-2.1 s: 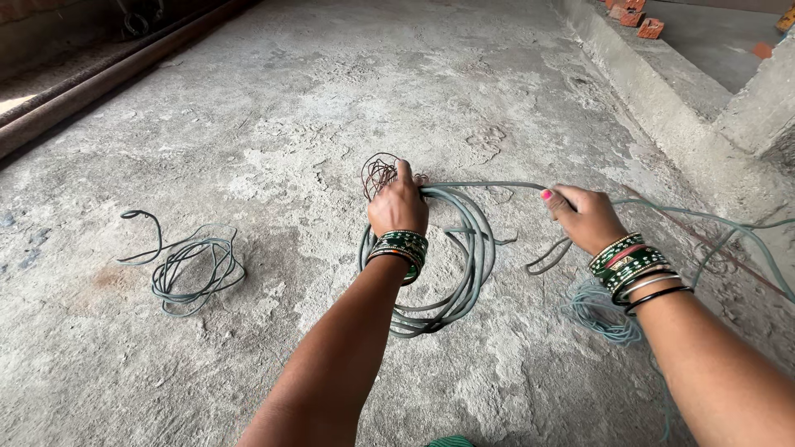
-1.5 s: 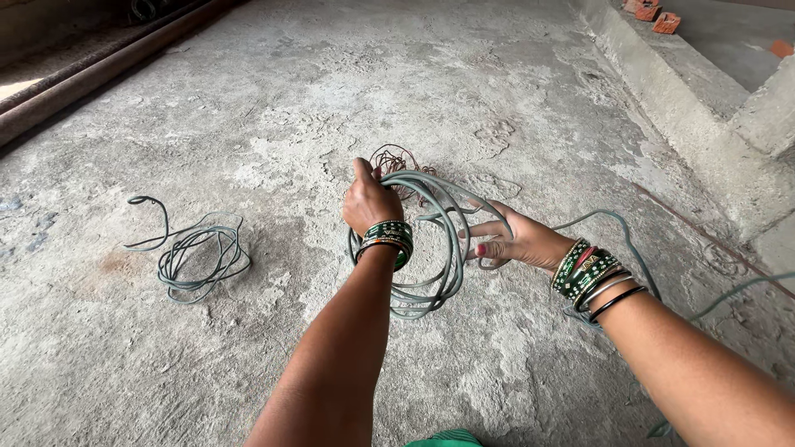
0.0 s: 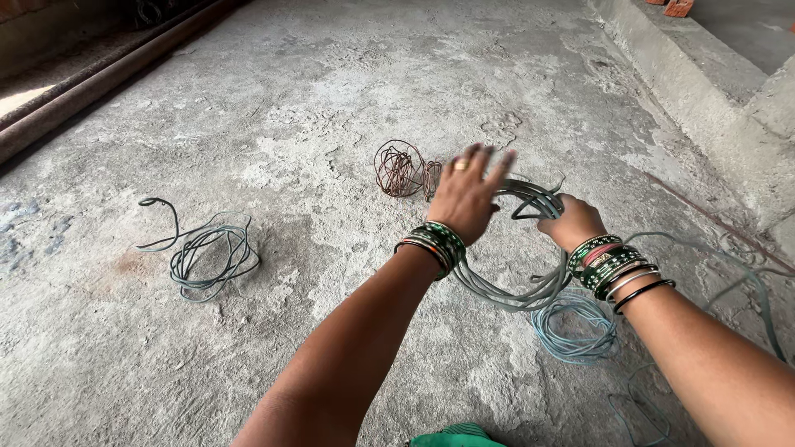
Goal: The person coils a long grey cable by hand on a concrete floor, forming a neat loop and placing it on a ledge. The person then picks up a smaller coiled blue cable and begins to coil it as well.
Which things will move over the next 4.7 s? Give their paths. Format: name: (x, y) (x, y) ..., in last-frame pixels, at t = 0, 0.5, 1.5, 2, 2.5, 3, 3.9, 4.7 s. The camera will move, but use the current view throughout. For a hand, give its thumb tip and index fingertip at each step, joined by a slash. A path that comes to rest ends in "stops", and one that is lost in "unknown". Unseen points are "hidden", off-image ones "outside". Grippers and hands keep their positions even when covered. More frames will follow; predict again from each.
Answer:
long grey cable coil: (507, 243) (481, 264) (460, 233) (455, 214) (449, 267) (477, 254) (487, 251) (492, 246)
left hand: (488, 199)/(507, 154) (505, 223)/(515, 202) (473, 183)/(483, 172) (462, 175)/(469, 162) (475, 227)/(494, 218) (507, 244)/(534, 241) (521, 228)/(530, 222) (504, 195)/(517, 183)
right hand: (538, 225)/(550, 212) (502, 241)/(511, 235) (719, 186)/(748, 192) (706, 208)/(731, 189) (646, 282)/(659, 273) (607, 231)/(633, 189) (547, 255)/(549, 260) (555, 236)/(533, 234)

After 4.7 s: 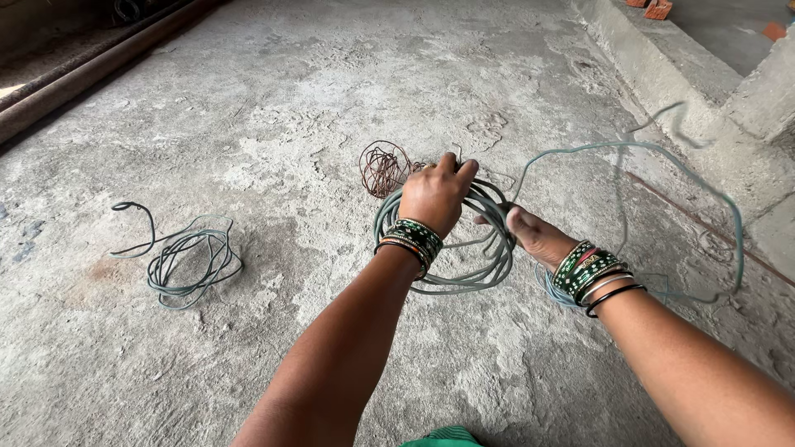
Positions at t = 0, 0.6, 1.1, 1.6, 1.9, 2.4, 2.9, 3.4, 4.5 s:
long grey cable coil: (447, 233) (454, 226) (460, 270) (462, 270) (440, 262) (422, 245) (462, 249) (444, 245) (469, 189)
small blue cable coil: (565, 281) (562, 233) (557, 227) (517, 220) (490, 215) (488, 221) stops
left hand: (453, 182)/(465, 170) (426, 173)/(431, 161) (443, 199)/(461, 165) (446, 204)/(439, 201) (417, 185)/(417, 186) (394, 173)/(392, 175) (461, 225)/(448, 201) (464, 200)/(468, 183) (446, 149)/(437, 133)
right hand: (505, 218)/(487, 217) (479, 208)/(490, 219) (470, 231)/(489, 238) (489, 215)/(485, 232) (505, 226)/(491, 228) (460, 230)/(481, 201) (508, 221)/(507, 196) (484, 241)/(497, 212) (496, 182)/(508, 178)

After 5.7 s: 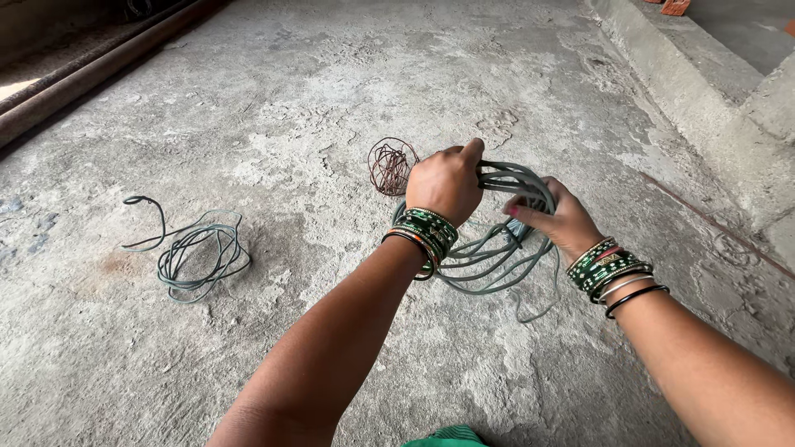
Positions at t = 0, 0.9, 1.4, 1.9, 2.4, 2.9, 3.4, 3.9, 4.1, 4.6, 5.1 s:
long grey cable coil: (484, 226) (500, 195) (501, 175) (497, 177) (473, 159) (480, 168) (499, 196) (500, 272) (501, 280) (475, 256) (469, 189)
small blue cable coil: (515, 231) (527, 222) (509, 202) (476, 204) (468, 208) (444, 202) (471, 223) (473, 231) (473, 234) (475, 243) (448, 283)
left hand: (476, 167)/(473, 161) (470, 147)/(450, 146) (454, 138)/(436, 141) (448, 148)/(430, 156) (418, 150)/(407, 160) (428, 154)/(414, 166) (459, 199)/(429, 191) (509, 207)/(543, 168) (504, 221)/(511, 199) (475, 202)/(466, 198) (410, 151)/(395, 155)
right hand: (510, 210)/(517, 189) (614, 138)/(531, 157) (598, 156)/(588, 150) (582, 175)/(527, 190) (547, 162)/(535, 148) (519, 187)/(525, 183) (541, 199)/(564, 182) (534, 234)/(539, 208) (527, 244)/(526, 212) (561, 241)/(551, 231) (552, 214)/(530, 198)

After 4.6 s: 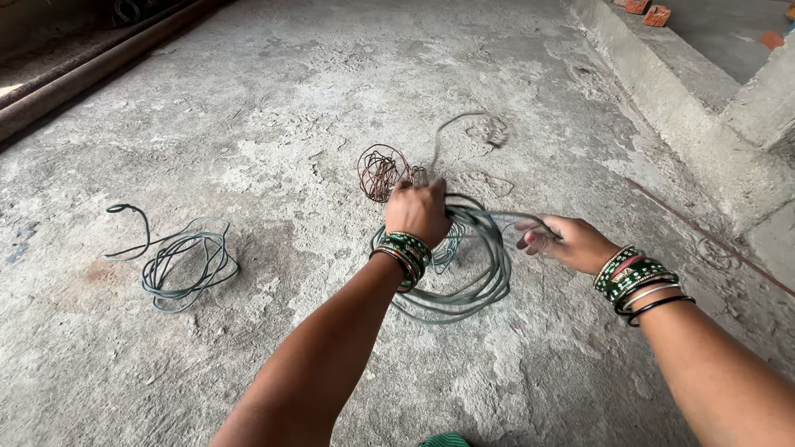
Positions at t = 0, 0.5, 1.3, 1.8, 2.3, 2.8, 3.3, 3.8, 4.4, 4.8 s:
long grey cable coil: (447, 258) (436, 194) (427, 177) (470, 205) (456, 268) (436, 219) (405, 178) (410, 156) (456, 137) (472, 142)
small blue cable coil: (446, 246) (422, 289) (416, 302) (412, 309) (502, 319) (463, 298) (466, 274) (398, 278) (441, 244) (446, 264)
left hand: (442, 205)/(434, 202) (374, 160)/(359, 165) (374, 173)/(362, 184) (428, 204)/(389, 183) (458, 219)/(460, 207) (409, 163)/(401, 163) (341, 145)/(330, 144) (348, 140)/(330, 149) (400, 134)/(383, 143) (427, 135)/(387, 131)
right hand: (528, 238)/(517, 228) (516, 214)/(495, 197) (465, 199)/(459, 193) (497, 193)/(506, 207) (460, 249)/(478, 229) (497, 195)/(503, 194) (522, 171)/(508, 187) (467, 197)/(457, 196) (513, 161)/(491, 147) (517, 154)/(521, 162)

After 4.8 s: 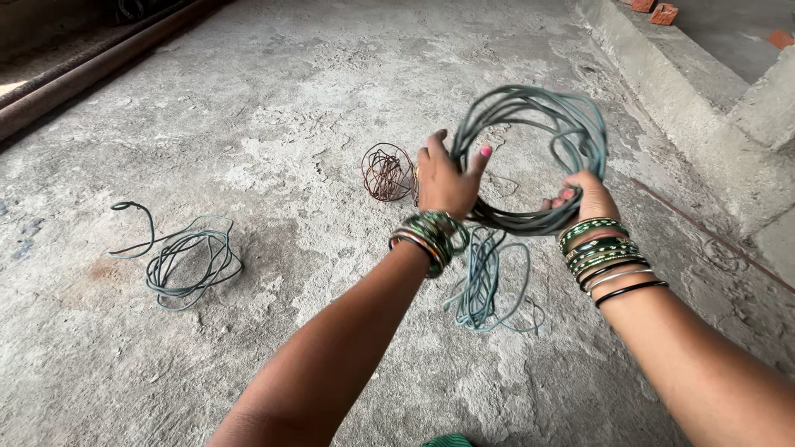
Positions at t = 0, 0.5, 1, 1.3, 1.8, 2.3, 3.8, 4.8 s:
long grey cable coil: (528, 160) (561, 154) (550, 167) (543, 174) (501, 193) (472, 244) (494, 188) (492, 183)
small blue cable coil: (487, 278) (517, 248) (407, 283) (380, 269) (451, 249) (456, 252) (501, 240) (492, 293)
left hand: (484, 148)/(445, 141) (524, 275)/(487, 236) (380, 240)/(379, 236) (370, 241)/(366, 231) (451, 177)/(458, 116) (482, 179)/(493, 158) (473, 154)/(471, 137) (458, 141)/(446, 135)
right hand: (572, 177)/(576, 185) (596, 187)/(599, 195) (592, 182)/(599, 190) (586, 179)/(591, 186) (532, 177)/(539, 182) (477, 213)/(492, 201) (521, 238)/(545, 168) (531, 210)/(519, 186)

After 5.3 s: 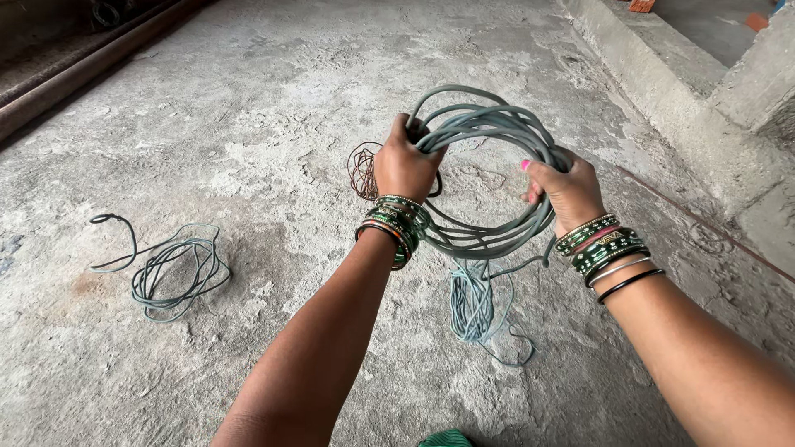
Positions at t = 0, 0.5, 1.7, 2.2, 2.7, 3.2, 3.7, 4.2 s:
long grey cable coil: (484, 176) (513, 142) (499, 189) (578, 170) (550, 199) (490, 218) (558, 197) (605, 199)
small blue cable coil: (476, 300) (461, 290) (421, 277) (375, 301) stops
left hand: (449, 144)/(421, 127) (487, 289)/(470, 270) (412, 257)/(416, 254) (450, 230)/(464, 238) (484, 186)/(482, 194) (491, 233)/(483, 236) (483, 189)/(484, 185) (584, 276)/(567, 262)
right hand: (529, 168)/(535, 168) (564, 149)/(568, 160) (546, 187)/(556, 200) (618, 189)/(610, 207) (598, 204)/(598, 213) (519, 211)/(525, 220) (606, 205)/(608, 221) (657, 220)/(649, 240)

